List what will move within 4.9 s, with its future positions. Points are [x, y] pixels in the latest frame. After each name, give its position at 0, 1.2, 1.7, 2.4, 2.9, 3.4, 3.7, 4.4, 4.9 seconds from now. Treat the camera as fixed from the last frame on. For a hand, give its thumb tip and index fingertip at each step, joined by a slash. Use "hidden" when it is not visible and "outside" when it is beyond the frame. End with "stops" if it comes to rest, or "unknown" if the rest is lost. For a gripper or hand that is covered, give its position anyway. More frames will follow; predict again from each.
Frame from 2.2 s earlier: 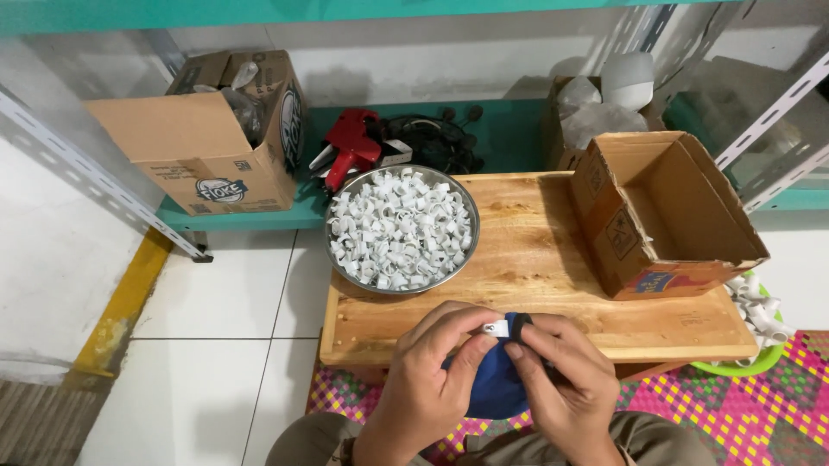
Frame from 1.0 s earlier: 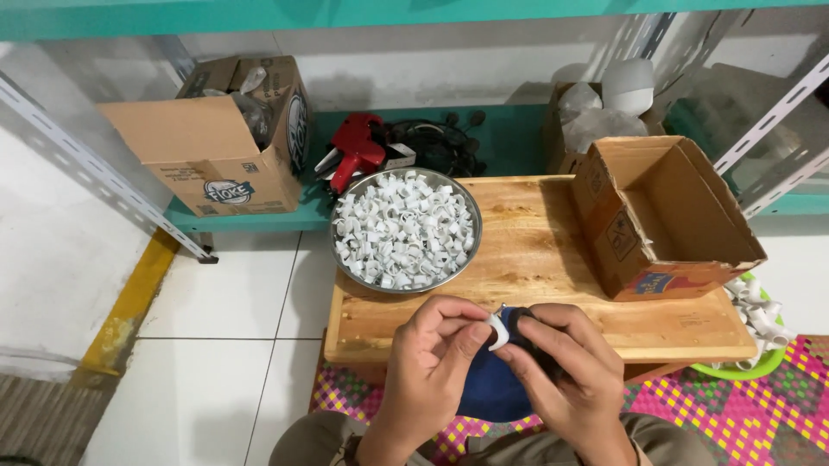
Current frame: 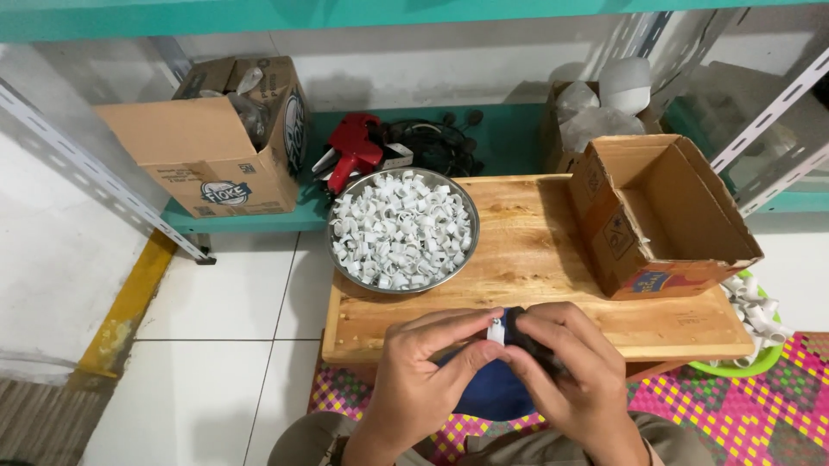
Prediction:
white plastic cable clip: [496, 331] [496, 324] [494, 326] [498, 326] [499, 316] [496, 312] [501, 319] [494, 308] [494, 306]
left hand: [499, 353]/[499, 318] [492, 344]/[494, 321] [487, 345]/[490, 324] [492, 339]/[494, 326] [493, 327]/[494, 317] [488, 323]/[488, 312] [490, 329]/[490, 316] [486, 321]/[484, 307] [486, 319]/[484, 304]
right hand: [505, 354]/[519, 326] [511, 354]/[518, 343] [510, 349]/[517, 340] [511, 348]/[517, 334] [509, 341]/[507, 329] [506, 340]/[504, 329] [503, 340]/[513, 318] [490, 334]/[499, 317] [493, 335]/[508, 324]

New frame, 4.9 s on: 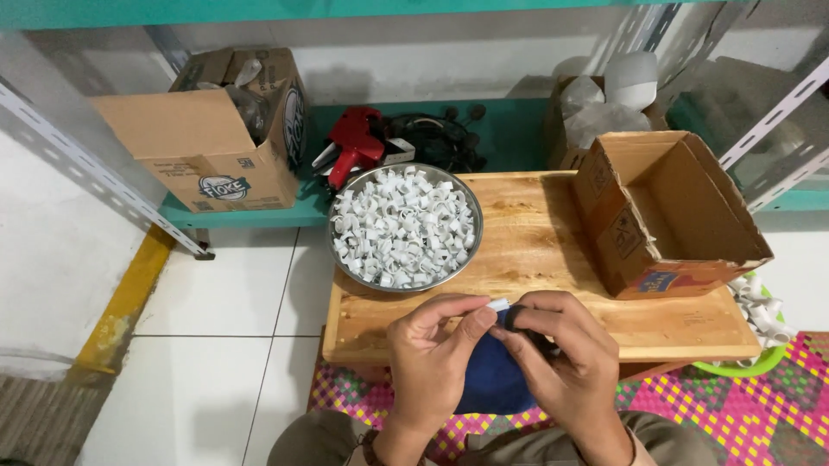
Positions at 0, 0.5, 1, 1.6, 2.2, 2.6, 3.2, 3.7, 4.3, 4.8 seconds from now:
blue and grey cloth: [495, 374] [496, 377] [505, 368] [627, 344] [634, 340] [593, 341] [517, 345] [505, 353] [493, 363] [494, 368]
white plastic cable clip: [499, 306] [506, 315] [510, 304] [681, 242] [664, 239] [650, 210] stops
white plastic cable clip: hidden hidden hidden hidden hidden hidden hidden [460, 272] [484, 304] [486, 303]
left hand: [491, 320]/[489, 304] [494, 333]/[497, 306] [503, 319]/[500, 301] [678, 253]/[675, 242] [672, 242]/[678, 229] [600, 268]/[606, 257] [425, 275]/[432, 264] [456, 282]/[458, 265] [478, 313]/[486, 297] [477, 314]/[483, 299]
right hand: [498, 336]/[513, 325] [510, 337]/[511, 313] [522, 329]/[527, 313] [695, 266]/[699, 253] [694, 256]/[705, 245] [625, 271]/[634, 258] [513, 286]/[517, 274] [511, 295]/[512, 282] [504, 330]/[510, 312] [512, 337]/[510, 320]

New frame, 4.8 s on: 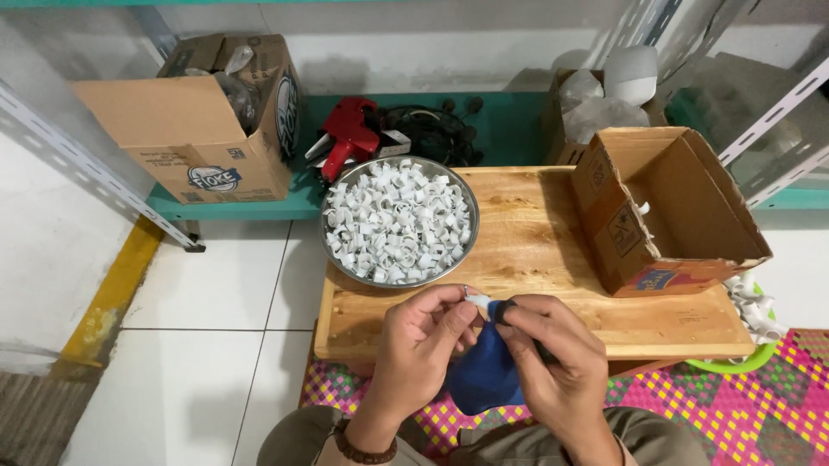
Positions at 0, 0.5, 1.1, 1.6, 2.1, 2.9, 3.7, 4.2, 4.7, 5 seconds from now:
white plastic cable clip: [478, 302] [478, 303] [477, 304] [474, 298] [477, 303] [480, 306] [488, 325] stops
left hand: [470, 313]/[476, 298] [467, 313]/[474, 298] [467, 312]/[479, 296] [464, 308]/[474, 290] [468, 314]/[476, 295] [469, 316]/[478, 300] [481, 320]/[488, 303] [484, 332]/[498, 308] [487, 335]/[497, 310] [501, 348]/[505, 309]
right hand: [504, 336]/[502, 319] [510, 340]/[505, 326] [508, 340]/[501, 325] [507, 334]/[497, 323] [504, 338]/[499, 327] [504, 347]/[496, 335] [484, 354]/[509, 321] [507, 340]/[513, 320] [512, 343]/[516, 329] [504, 344]/[513, 325]

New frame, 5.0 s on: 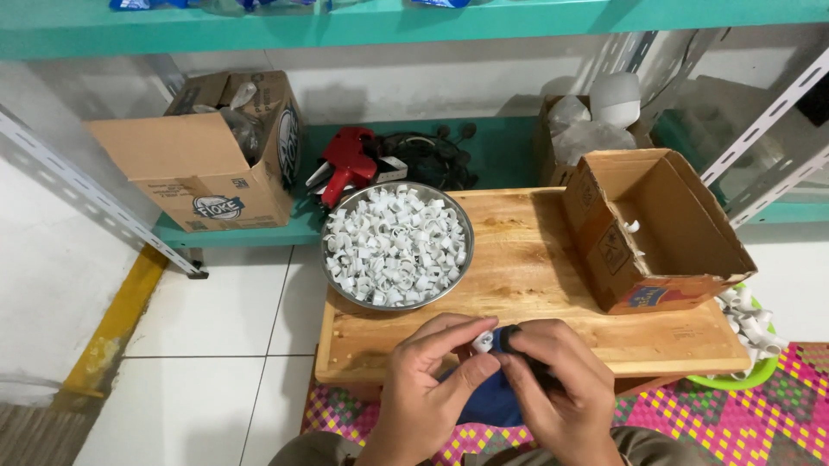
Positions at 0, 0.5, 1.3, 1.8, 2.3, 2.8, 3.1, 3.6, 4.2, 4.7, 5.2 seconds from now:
blue and grey cloth: [492, 393] [491, 385] [484, 390] [480, 396] [483, 393] [486, 397] [488, 396] [488, 396] [489, 399] [481, 409] [485, 415]
left hand: [497, 368]/[500, 329] [482, 348]/[492, 323] [474, 356]/[479, 338] [478, 352]/[484, 342] [475, 356]/[476, 324] [478, 368]/[482, 333] [483, 368]/[488, 331] [477, 362]/[486, 339] [480, 365]/[485, 336] stops
right hand: [501, 364]/[509, 345] [506, 362]/[513, 345] [505, 374]/[501, 355] [501, 380]/[501, 352] [502, 370]/[498, 356] [501, 371]/[500, 353] [506, 371]/[499, 355] [497, 367]/[510, 350] [504, 362]/[507, 344] [498, 376]/[497, 346] [489, 383]/[499, 343]

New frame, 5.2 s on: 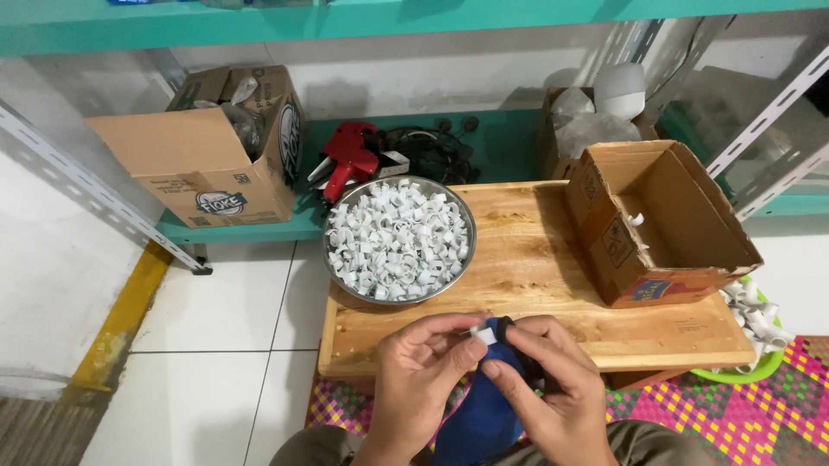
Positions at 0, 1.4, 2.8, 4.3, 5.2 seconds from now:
blue and grey cloth: [484, 408] [480, 399] [491, 401] [492, 407] [537, 373]
white plastic cable clip: [484, 335] [473, 338] [485, 338] [495, 340] [549, 300]
left hand: [480, 351]/[482, 325] [474, 355]/[477, 329] [486, 361]/[484, 332] [497, 355]/[494, 335] [555, 317]/[553, 293]
right hand: [488, 376]/[498, 336] [501, 379]/[478, 353] [508, 374]/[509, 349] [502, 355]/[512, 347] [568, 315]/[576, 297]

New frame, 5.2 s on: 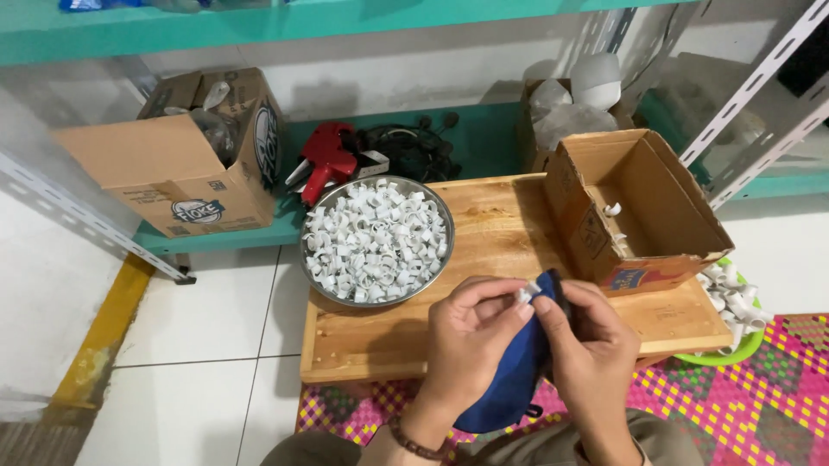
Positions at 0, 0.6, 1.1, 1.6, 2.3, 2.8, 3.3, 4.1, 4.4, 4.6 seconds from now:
blue and grey cloth: [513, 369] [606, 339] [603, 349] [581, 344] [495, 361] [458, 368] [456, 376] [455, 380] [456, 377] [454, 383]
white plastic cable clip: [526, 294] [635, 221] [630, 231] [624, 241] stops
white plastic cable clip: hidden hidden hidden hidden hidden [428, 298] [442, 315] [444, 321] [446, 323] [440, 318]
left hand: [526, 313]/[523, 289] [644, 232]/[637, 217] [649, 243]/[639, 214] [532, 253]/[534, 245] [402, 285]/[397, 279] [414, 304]/[422, 289] [436, 329]/[438, 308] [440, 336]/[445, 314] [443, 339]/[447, 316] [435, 332]/[442, 310]
right hand: [542, 309]/[550, 291] [654, 242]/[675, 231] [652, 246]/[665, 234] [617, 261]/[627, 249] [470, 296]/[473, 284] [465, 318]/[468, 302] [469, 332]/[475, 316] [464, 341]/[468, 321] [469, 341]/[471, 321] [465, 350]/[468, 334]

